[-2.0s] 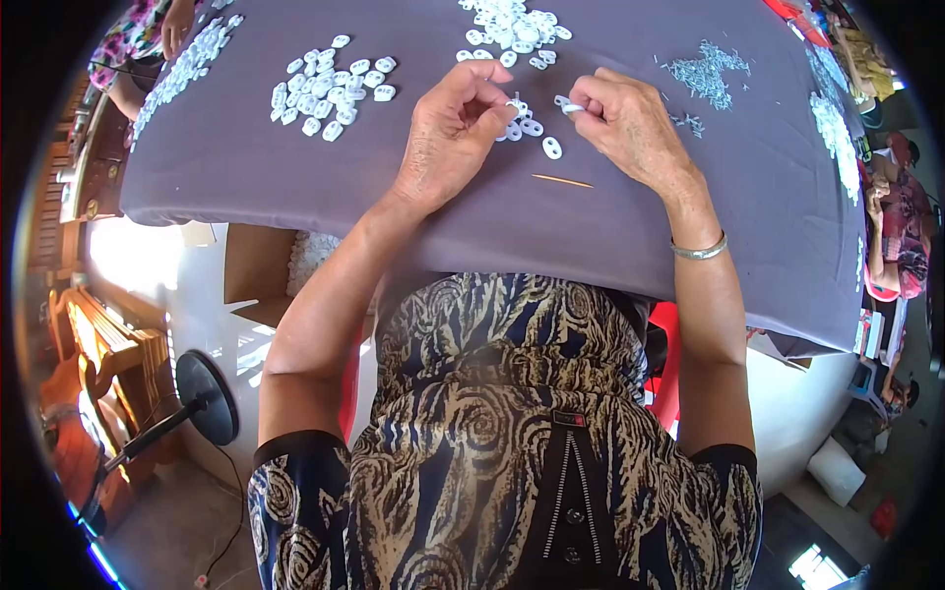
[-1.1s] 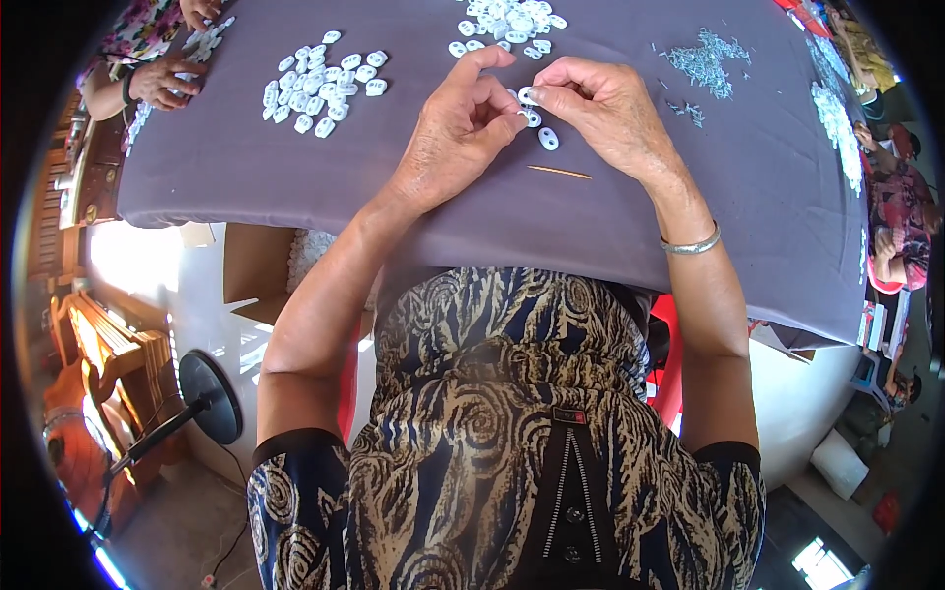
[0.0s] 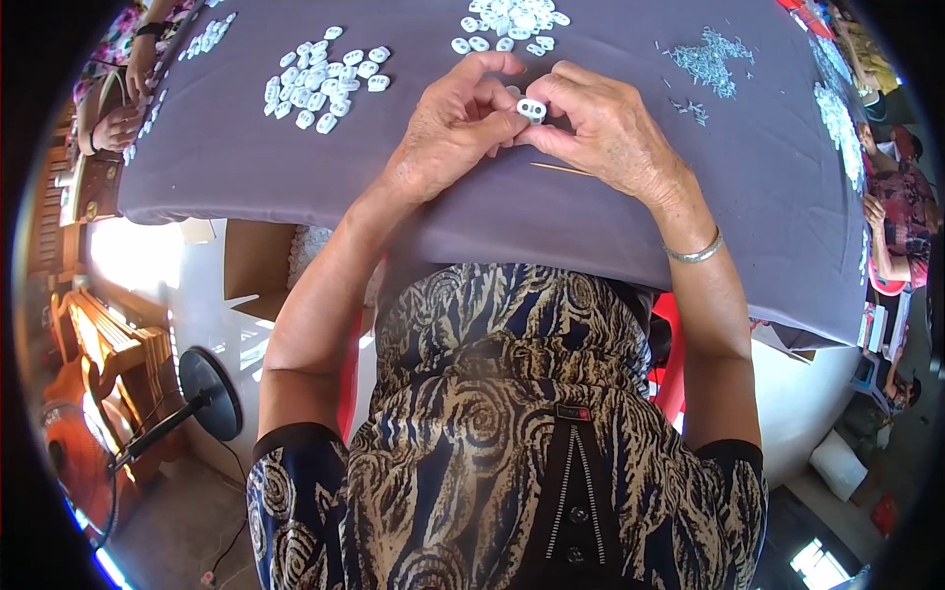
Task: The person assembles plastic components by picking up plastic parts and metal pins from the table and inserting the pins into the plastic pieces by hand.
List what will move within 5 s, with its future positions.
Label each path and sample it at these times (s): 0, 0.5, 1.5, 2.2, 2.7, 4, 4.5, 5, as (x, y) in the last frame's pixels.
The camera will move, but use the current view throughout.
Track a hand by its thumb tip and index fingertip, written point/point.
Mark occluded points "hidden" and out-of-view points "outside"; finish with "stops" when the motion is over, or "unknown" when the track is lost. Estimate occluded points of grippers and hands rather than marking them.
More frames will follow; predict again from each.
left hand: (523, 116)/(521, 74) (526, 105)/(530, 81) (527, 128)/(550, 95) (374, 38)/(364, 25) (479, 89)/(481, 70) (512, 107)/(506, 72) (518, 105)/(522, 67) (517, 93)/(524, 71)
right hand: (535, 127)/(535, 99) (529, 132)/(527, 98) (520, 153)/(543, 143) (560, 92)/(573, 90) (571, 121)/(572, 111) (541, 90)/(531, 83) (534, 92)/(526, 91) (536, 93)/(527, 91)

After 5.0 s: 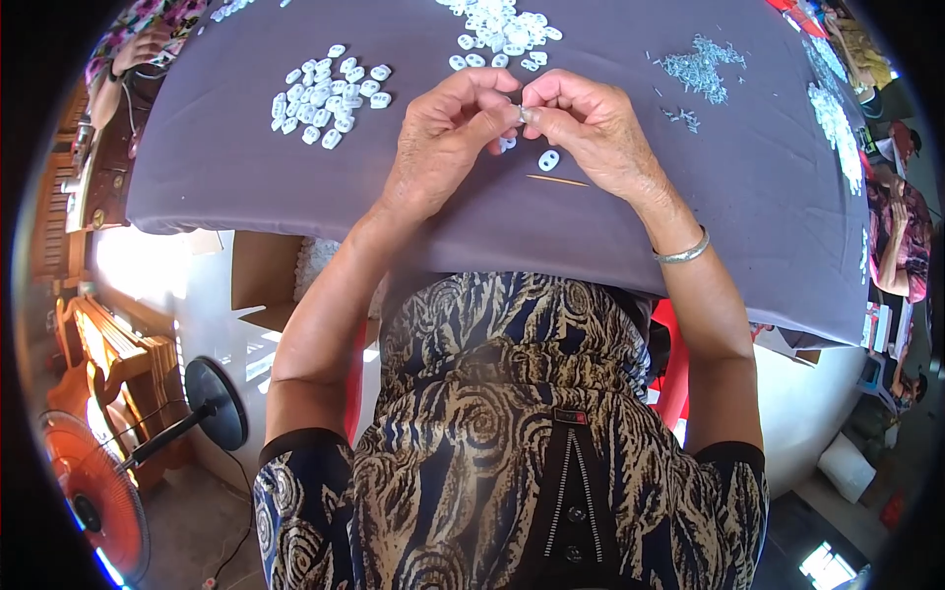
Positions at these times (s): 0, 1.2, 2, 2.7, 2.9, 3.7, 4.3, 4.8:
small white plastic insert: (521, 114) (539, 106) (526, 119) (535, 115) (543, 117) (546, 124) (546, 127) (539, 123)
small metal pin: hidden hidden hidden hidden (562, 97) (542, 118) stops
left hand: (512, 111)/(518, 90) (529, 112)/(523, 78) (519, 122)/(509, 77) (530, 117)/(515, 78) (537, 120)/(523, 80) stops
right hand: (530, 110)/(522, 109) (550, 105)/(548, 113) (645, 77)/(654, 79) (591, 89)/(590, 91) (569, 86)/(561, 85) (546, 107)/(545, 108) (549, 116)/(545, 118) (544, 113)/(539, 114)

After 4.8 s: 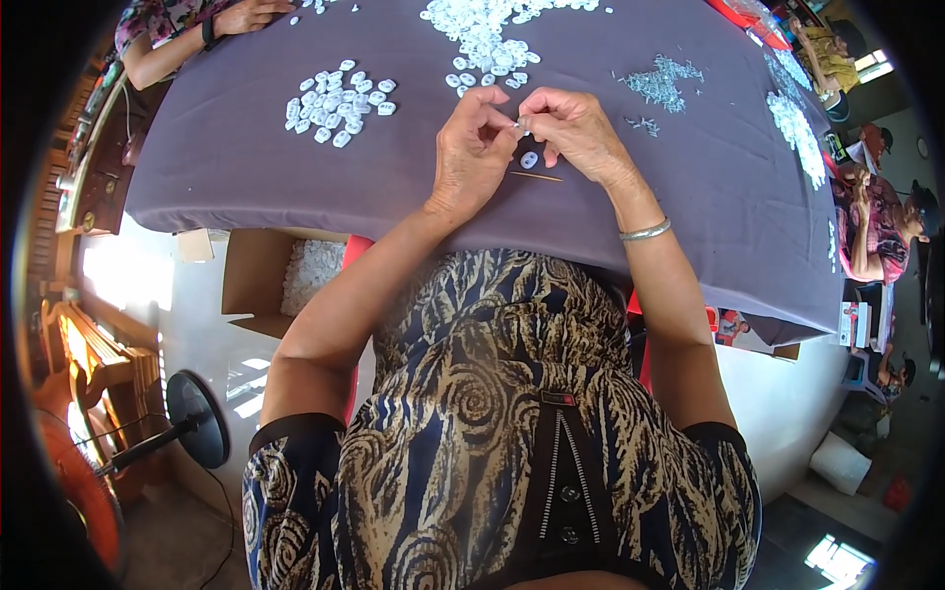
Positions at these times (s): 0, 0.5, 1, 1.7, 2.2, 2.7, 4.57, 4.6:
small white plastic insert: (521, 128) (524, 127) (507, 114) (516, 118) (526, 125) (526, 129) (518, 113) (517, 113)
small metal pin: (523, 122) (529, 120) (530, 111) (534, 118) (528, 118) (525, 122) (513, 106) (513, 106)
left hand: (519, 128)/(506, 103) (515, 132)/(508, 106) (505, 120)/(495, 95) (509, 122)/(503, 97) (517, 128)/(514, 100) (519, 131)/(513, 95) (505, 117)/(490, 86) (505, 118)/(491, 86)
right hand: (526, 120)/(521, 121) (538, 110)/(532, 121) (540, 110)/(536, 112) (548, 121)/(549, 124) (537, 106)/(527, 107) (532, 111)/(525, 111) (521, 95)/(510, 90) (522, 93)/(511, 90)

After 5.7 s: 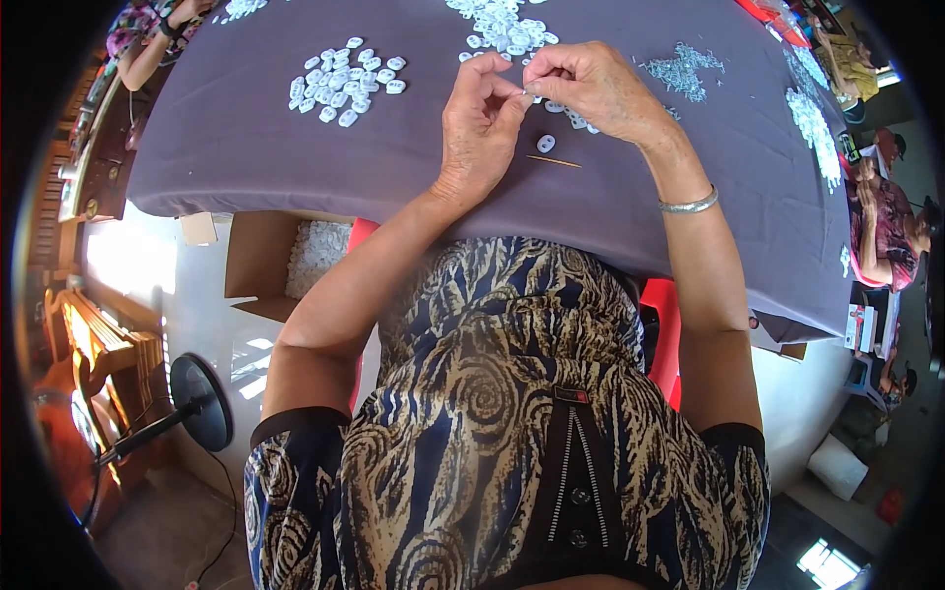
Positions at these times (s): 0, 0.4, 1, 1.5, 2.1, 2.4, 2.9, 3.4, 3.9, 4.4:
white oval two-hole plastic shell: (546, 143) (546, 143) (546, 143) (546, 143) (546, 143) (546, 143) (545, 144) (545, 143) (549, 134) (559, 126)
small white plastic insert: (532, 97) (524, 95) (530, 92) (531, 94) (496, 70) (494, 73) (497, 74) (501, 75) (501, 76) (511, 83)
left hand: (524, 101)/(508, 66) (515, 96)/(498, 70) (521, 98)/(507, 70) (521, 98)/(509, 69) (492, 77)/(474, 48) (489, 79)/(473, 52) (490, 79)/(475, 51) (494, 80)/(478, 53) (495, 81)/(479, 53) (505, 87)/(491, 59)
right hand: (535, 85)/(539, 86) (526, 81)/(526, 84) (531, 64)/(533, 86) (532, 53)/(534, 86) (575, 82)/(574, 87) (595, 108)/(591, 111) (557, 136)/(551, 128) (551, 147)/(549, 137) (559, 133)/(553, 125) (563, 123)/(569, 119)

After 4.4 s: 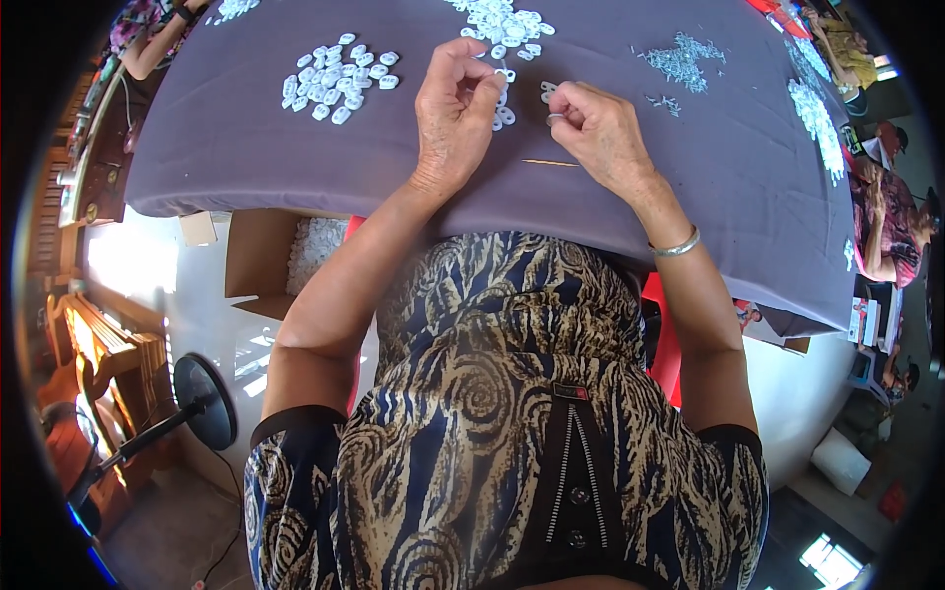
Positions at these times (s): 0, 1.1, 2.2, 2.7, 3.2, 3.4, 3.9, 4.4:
white oval two-hole plastic shell: (555, 118) (541, 76) (539, 90) (544, 98) (545, 104) (544, 106) (540, 110) hidden
small white plastic insert: (505, 75) (538, 99) (534, 101) hidden hidden hidden hidden hidden
left hand: (499, 79)/(484, 51) (528, 102)/(516, 64) (524, 101)/(516, 66) (527, 101)/(530, 82) (534, 100)/(536, 80) (535, 103)/(534, 77) (533, 102)/(542, 77) (519, 103)/(536, 76)
right hand: (560, 115)/(566, 111) (545, 73)/(538, 67) (546, 105)/(542, 86) (545, 112)/(542, 85) (548, 118)/(541, 91) (542, 122)/(539, 92) (530, 125)/(548, 106) (520, 120)/(546, 113)

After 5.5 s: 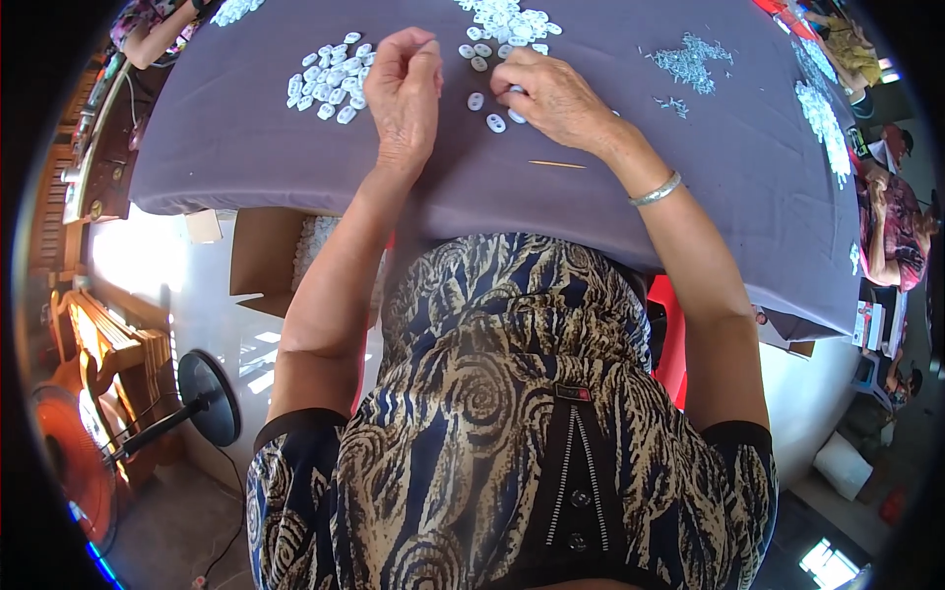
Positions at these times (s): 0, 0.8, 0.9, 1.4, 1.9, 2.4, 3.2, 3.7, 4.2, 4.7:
small white plastic insert: hidden hidden hidden (588, 108) (584, 91) (543, 98) (532, 92) (521, 90) (504, 88) (508, 91)
left hand: (435, 48)/(432, 40) (496, 83)/(501, 76) (502, 85)/(506, 74) (500, 89)/(507, 78) (517, 94)/(520, 83) (539, 105)/(532, 63) (525, 95)/(520, 60) (516, 92)/(520, 61) (497, 91)/(495, 61) (501, 94)/(500, 64)
right hand: (509, 97)/(505, 87) (585, 105)/(591, 95) (568, 103)/(573, 92) (594, 103)/(599, 99) (588, 97)/(587, 93) (554, 92)/(547, 91) (580, 74)/(572, 76) (635, 90)/(634, 90) (685, 96)/(686, 97) (657, 98)/(662, 98)

